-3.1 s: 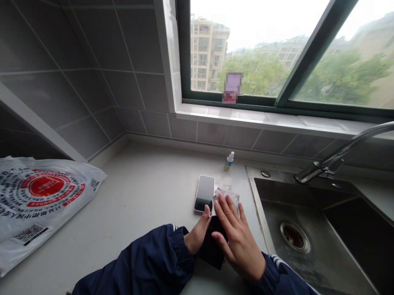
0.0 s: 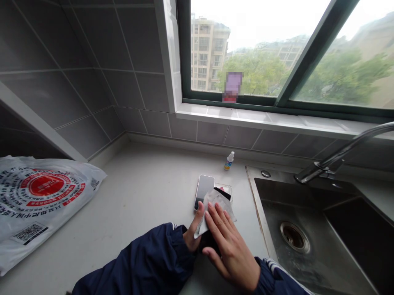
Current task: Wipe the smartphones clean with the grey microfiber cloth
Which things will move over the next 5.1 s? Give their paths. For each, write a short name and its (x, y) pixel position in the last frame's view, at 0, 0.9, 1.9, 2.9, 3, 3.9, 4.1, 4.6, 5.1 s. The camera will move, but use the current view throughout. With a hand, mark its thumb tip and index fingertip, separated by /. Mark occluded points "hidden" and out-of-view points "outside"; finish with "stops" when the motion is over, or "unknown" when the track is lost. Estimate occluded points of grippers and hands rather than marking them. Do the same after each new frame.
grey microfiber cloth: (214, 211) (207, 221) (222, 203) (211, 213) (215, 208) (202, 225) (206, 225) (222, 204) (212, 225)
black square-cornered smartphone: hidden (207, 209) (214, 234) (213, 217) (213, 226) (206, 209) (205, 207) (212, 226) (208, 211)
right hand: (205, 248)/(207, 214) (204, 259)/(199, 224) (214, 233)/(217, 205) (206, 251)/(204, 218) (210, 242)/(209, 211) (202, 272)/(194, 234) (206, 263)/(197, 234) (221, 226)/(220, 202) (218, 251)/(207, 235)

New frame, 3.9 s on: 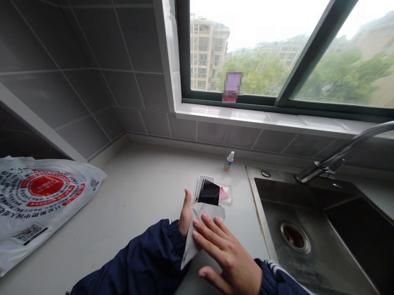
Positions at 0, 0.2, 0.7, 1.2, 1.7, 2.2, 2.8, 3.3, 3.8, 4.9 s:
grey microfiber cloth: (201, 225) (205, 225) (221, 204) (211, 225) (218, 207) (213, 225) (213, 221) (227, 206) (219, 217) (212, 222)
black square-cornered smartphone: (206, 209) (204, 207) (211, 226) (207, 211) (210, 224) (213, 213) (212, 216) (216, 231) (216, 226) (213, 217)
left hand: (188, 189)/(222, 202) (187, 186)/(218, 194) (201, 194)/(226, 197) (198, 188)/(223, 194) (204, 192)/(224, 192) (199, 191)/(225, 198) (201, 191)/(226, 199) (205, 197)/(225, 203) (205, 196)/(231, 207) (199, 193)/(226, 205)
right hand: (201, 273)/(193, 234) (205, 264)/(196, 234) (220, 226)/(220, 202) (217, 251)/(206, 235) (221, 231)/(216, 208) (215, 256)/(206, 234) (215, 247)/(206, 230) (225, 222)/(220, 203) (216, 243)/(208, 224) (208, 260)/(203, 228)

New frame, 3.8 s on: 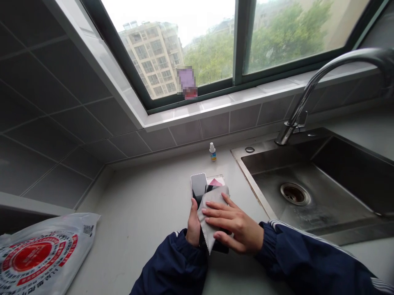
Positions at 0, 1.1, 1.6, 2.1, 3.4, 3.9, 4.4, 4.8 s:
grey microfiber cloth: (213, 210) (208, 218) (225, 221) (233, 236) (241, 220) (241, 219) (243, 218) (233, 200)
black square-cornered smartphone: (215, 219) (209, 212) (195, 199) (204, 202) (215, 188) stops
left hand: (196, 195)/(223, 195) (189, 196)/(218, 196) (184, 190)/(201, 188) (191, 192)/(203, 190) (201, 198)/(187, 184) (200, 196)/(194, 193) (196, 195)/(191, 191) (202, 196)/(198, 190)
right hand: (216, 235)/(204, 221) (214, 254)/(200, 227) (220, 209)/(217, 209) (214, 210)/(220, 219) (226, 197)/(226, 187) (227, 197)/(224, 186) (227, 194)/(225, 187) (227, 193)/(224, 188)

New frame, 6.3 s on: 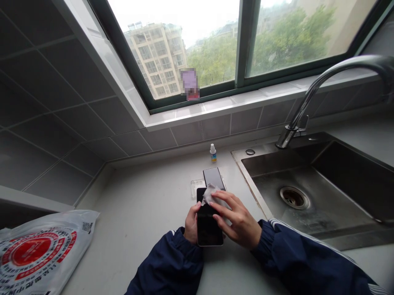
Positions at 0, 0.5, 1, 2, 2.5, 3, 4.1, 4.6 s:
pink-edged smartphone: (209, 217) (207, 216) (213, 223) stops
left hand: (202, 203)/(219, 206) (192, 195)/(211, 193) (198, 198)/(216, 192) (200, 201)/(219, 193) (200, 201)/(219, 192) (198, 200)/(217, 193) stops
right hand: (218, 215)/(209, 204) (214, 235)/(203, 220) (214, 220)/(209, 196) (215, 219)/(211, 194) (213, 220)/(209, 195) (212, 225)/(207, 198) (211, 231)/(204, 203) (212, 226)/(207, 199)

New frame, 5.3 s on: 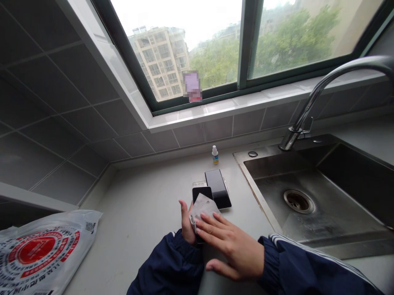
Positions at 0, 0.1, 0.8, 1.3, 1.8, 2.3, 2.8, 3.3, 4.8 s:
grey microfiber cloth: (204, 212) (204, 217) (210, 203) (214, 195) (208, 209) (205, 223) (207, 214) (213, 203) (202, 221)
pink-edged smartphone: (204, 214) (201, 211) (212, 222) (213, 222) (203, 214) (203, 214) (211, 221) (216, 228) (195, 210)
left hand: (182, 199)/(207, 199) (178, 198)/(204, 198) (189, 202)/(217, 202) (192, 203)/(214, 193) (181, 197)/(201, 191) (181, 198)/(209, 196) (189, 200)/(215, 203) (195, 207)/(218, 198) (173, 198)/(203, 196)
right hand: (210, 268)/(195, 230) (210, 275)/(194, 237) (209, 247)/(200, 216) (215, 225)/(212, 198) (213, 243)/(202, 221) (212, 267)/(198, 236) (208, 261)/(198, 223) (211, 236)/(207, 204) (210, 261)/(196, 230)

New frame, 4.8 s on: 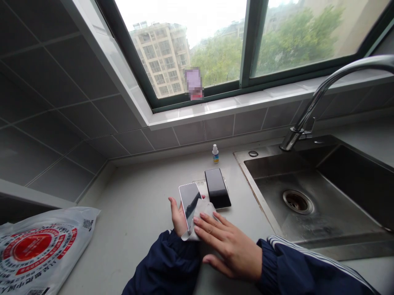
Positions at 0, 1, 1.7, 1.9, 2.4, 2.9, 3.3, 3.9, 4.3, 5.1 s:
grey microfiber cloth: (201, 220) (215, 196) (212, 204) (209, 209) (202, 222) (206, 212) (213, 196) (208, 201) (207, 207) (212, 208)
pink-edged smartphone: (194, 209) (211, 223) (211, 221) (206, 216) (197, 210) (204, 215) (213, 224) (209, 220) (204, 215) (205, 220)
left hand: (172, 196)/(202, 195) (194, 198)/(215, 192) (194, 200)/(217, 199) (185, 197)/(207, 194) (176, 195)/(206, 197) (185, 197)/(209, 197) (197, 199)/(217, 192) (190, 198)/(211, 190) stops
right hand: (208, 260)/(195, 229) (214, 220)/(216, 193) (207, 250)/(202, 211) unknown

